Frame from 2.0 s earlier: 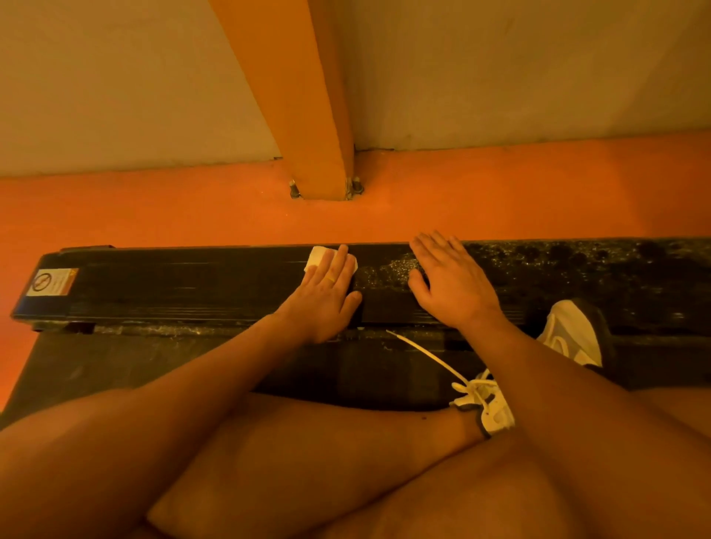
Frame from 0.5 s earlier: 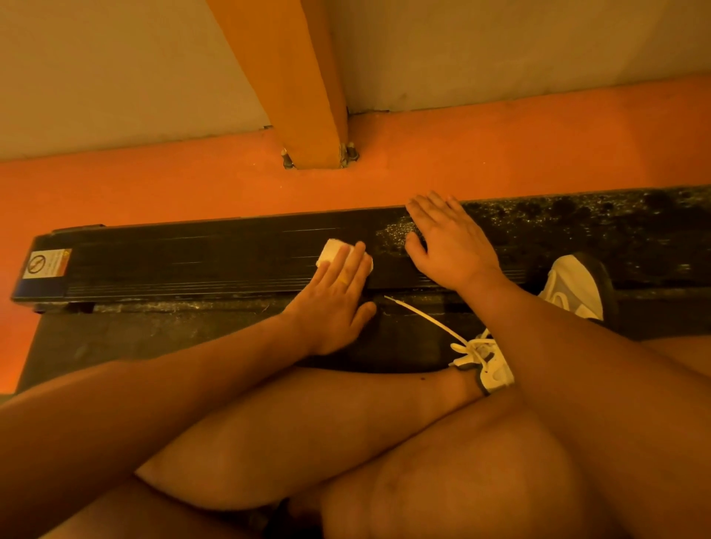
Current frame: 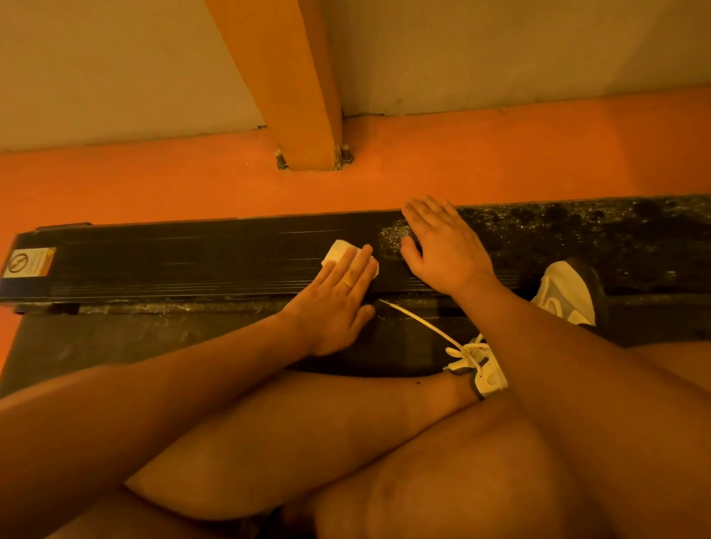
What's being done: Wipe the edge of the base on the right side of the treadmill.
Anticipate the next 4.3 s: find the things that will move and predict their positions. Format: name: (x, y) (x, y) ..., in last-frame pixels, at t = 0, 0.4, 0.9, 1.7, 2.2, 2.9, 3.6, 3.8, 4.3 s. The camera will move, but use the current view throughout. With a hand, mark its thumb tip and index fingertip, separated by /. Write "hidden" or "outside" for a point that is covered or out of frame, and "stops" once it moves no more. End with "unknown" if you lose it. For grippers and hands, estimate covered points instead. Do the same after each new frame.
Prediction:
folded white wipe: (348, 259) (359, 249) (364, 251) (367, 256) (409, 270) (441, 269) (450, 273) (528, 270) (349, 255)
left hand: (373, 300)/(370, 252) (385, 291)/(381, 247) (389, 286)/(387, 241) (324, 242)/(291, 212) (329, 244)/(295, 214) (354, 248)/(339, 218) (355, 248)/(339, 217) (356, 248)/(339, 217) (319, 243)/(305, 212)
right hand: (405, 235)/(409, 203) (406, 236)/(410, 205) (406, 237)/(409, 204) (347, 299)/(358, 250) (401, 317)/(402, 264) (407, 312)/(428, 261) (422, 314)/(440, 266) (480, 303)/(508, 262) (343, 285)/(336, 254)

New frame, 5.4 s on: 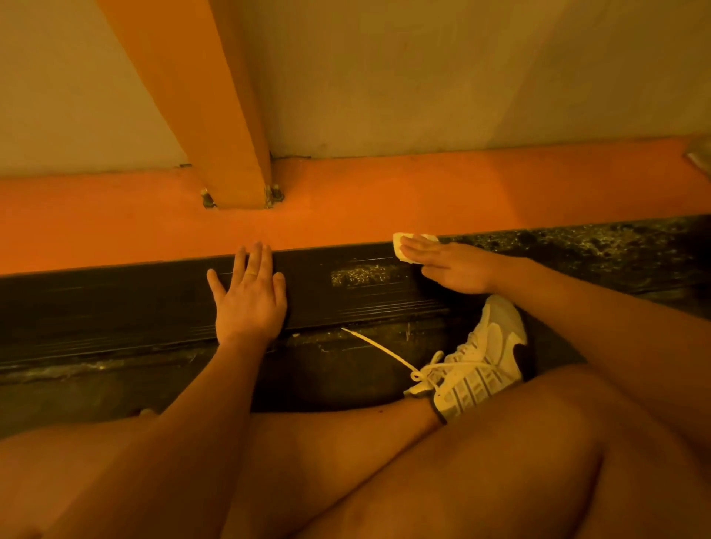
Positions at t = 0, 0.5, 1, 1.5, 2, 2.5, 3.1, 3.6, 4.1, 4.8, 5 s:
folded white wipe: (413, 247) (405, 240) (367, 243) (344, 244) (312, 284) (316, 265) (323, 266) (332, 277) (343, 274) (353, 273) (358, 278)
right hand: (423, 267)/(404, 243) (407, 259)/(389, 233) (360, 270)/(358, 236) (332, 263)/(333, 236) (300, 319)/(300, 278) (300, 294)/(307, 257) (305, 296)/(314, 260) (308, 309)/(327, 271) (319, 296)/(334, 263) (330, 300)/(344, 265) (338, 302)/(347, 267)

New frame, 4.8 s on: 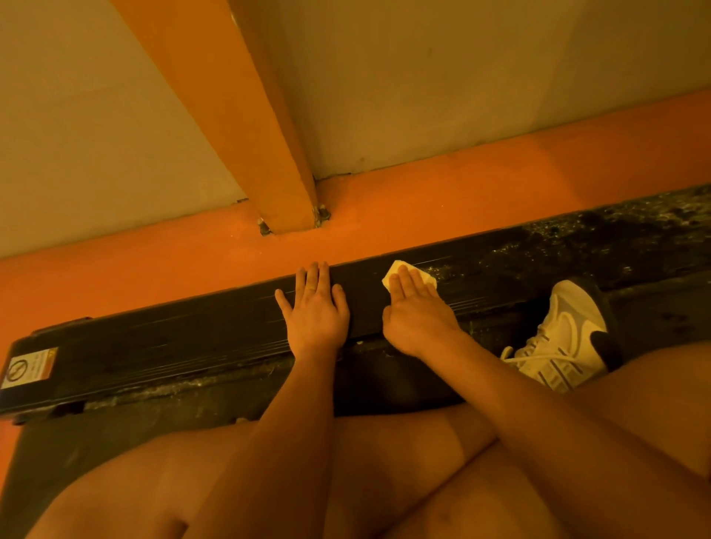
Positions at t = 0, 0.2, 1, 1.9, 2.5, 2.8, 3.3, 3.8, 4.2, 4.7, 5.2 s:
folded white wipe: (408, 278) (413, 283) (422, 271) (435, 289) (445, 270) (444, 267) (448, 269) (470, 265) (478, 275) (490, 250) (506, 248)
left hand: (335, 284)/(319, 260) (334, 284)/(318, 261) (333, 285)/(318, 262) (366, 279)/(348, 255) (389, 275)/(370, 254) (389, 274)/(369, 252) (392, 274)/(370, 254) (393, 273)/(371, 252) (426, 270)/(401, 246) stops
right hand: (388, 307)/(397, 271) (396, 308)/(401, 273) (405, 298)/(412, 265) (422, 321)/(421, 286) (448, 315)/(434, 263) (442, 316)/(431, 263) (440, 317)/(436, 265) (449, 287)/(458, 255) (461, 301)/(468, 266) (470, 274)/(476, 243) (487, 272)/(493, 241)

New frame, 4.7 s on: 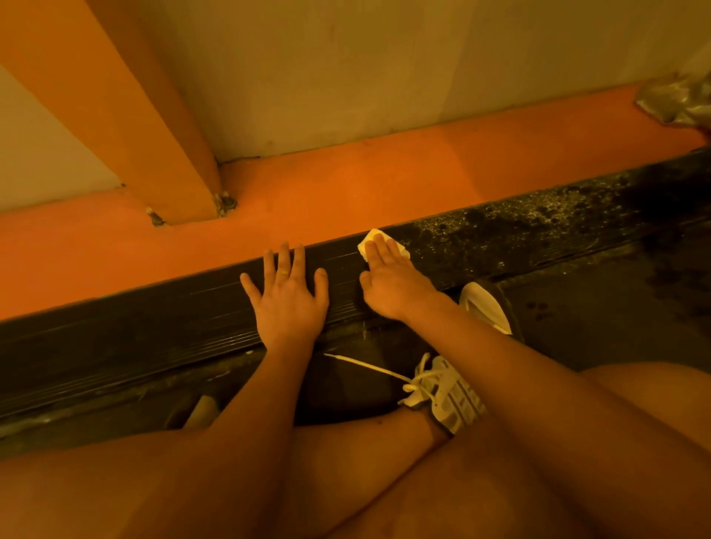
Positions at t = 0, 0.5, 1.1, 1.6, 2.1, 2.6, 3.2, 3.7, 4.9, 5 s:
folded white wipe: (382, 248) (397, 246) (443, 267) (457, 262) (473, 260) (505, 255) (432, 275) (394, 232) (515, 203) (511, 204)
left hand: (319, 269)/(294, 245) (318, 270)/(294, 247) (338, 264)/(326, 237) stops
right hand: (363, 273)/(370, 241) (378, 270)/(386, 238) (452, 273)/(428, 258) (472, 264)/(442, 260) (489, 256)/(458, 253) (520, 255)/(496, 249) (437, 268)/(411, 271) (400, 214)/(388, 219) (518, 194)/(503, 193) (517, 193)/(505, 190)

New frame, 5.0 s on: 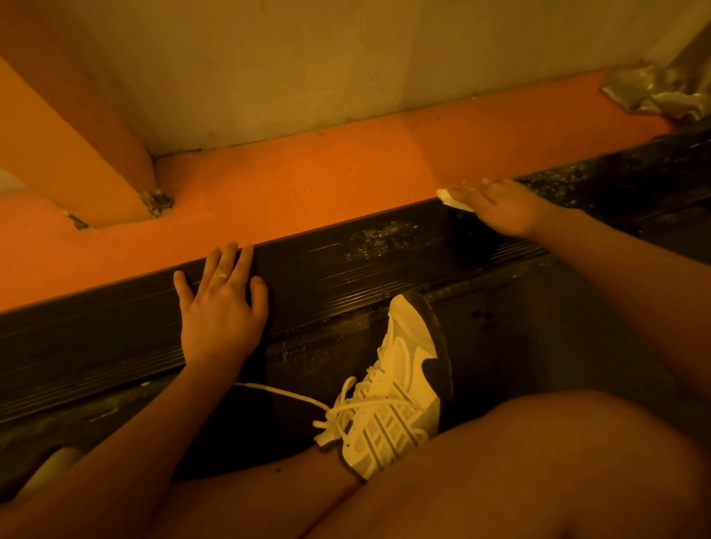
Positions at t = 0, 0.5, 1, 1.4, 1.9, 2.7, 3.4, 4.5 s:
folded white wipe: (455, 200) (454, 201) (321, 245) (331, 252) (337, 249) (338, 261) (332, 281) (318, 270)
left hand: (255, 275)/(243, 244) (254, 274)/(243, 243) (256, 275)/(247, 243) (324, 277)/(323, 240) (345, 258)/(337, 242) (335, 279)/(352, 243) (325, 305)/(347, 265) (299, 268)/(317, 251)
right hand: (459, 188)/(452, 185) (453, 188)/(449, 184) (316, 279)/(316, 241) (379, 235)/(363, 209) (444, 243)/(440, 212) (440, 229)/(437, 201) stops

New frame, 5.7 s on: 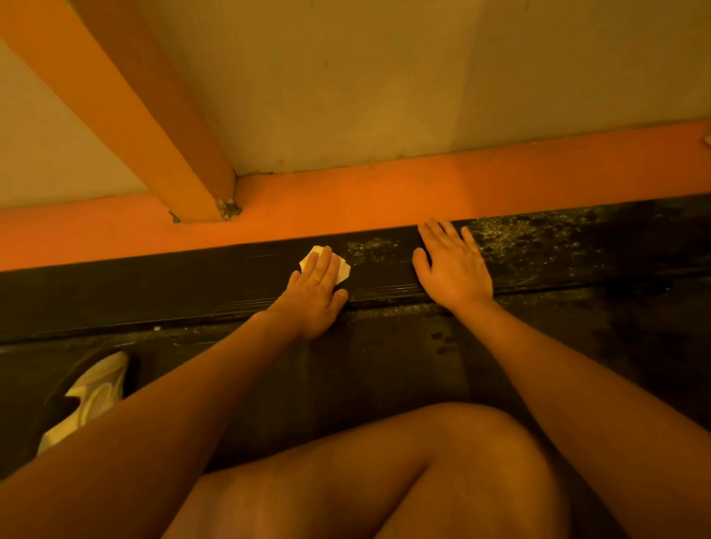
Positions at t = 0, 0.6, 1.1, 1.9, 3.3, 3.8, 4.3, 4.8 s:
folded white wipe: (325, 264) (337, 247) (341, 251) (364, 244) (380, 266) (394, 266) (425, 256) (429, 243)
left hand: (346, 289)/(335, 253) (354, 267)/(347, 236) (356, 275)/(353, 243) (381, 264)/(373, 235) (363, 268)/(356, 236) (338, 262)/(329, 234) (385, 254)/(374, 223) (386, 256)/(376, 226)
right hand: (419, 247)/(427, 220) (420, 247)/(426, 221) (420, 248)/(426, 224) (420, 248)/(426, 223) (417, 252)/(423, 222) (372, 294)/(385, 253) (406, 279)/(418, 245) (413, 267)/(425, 236)

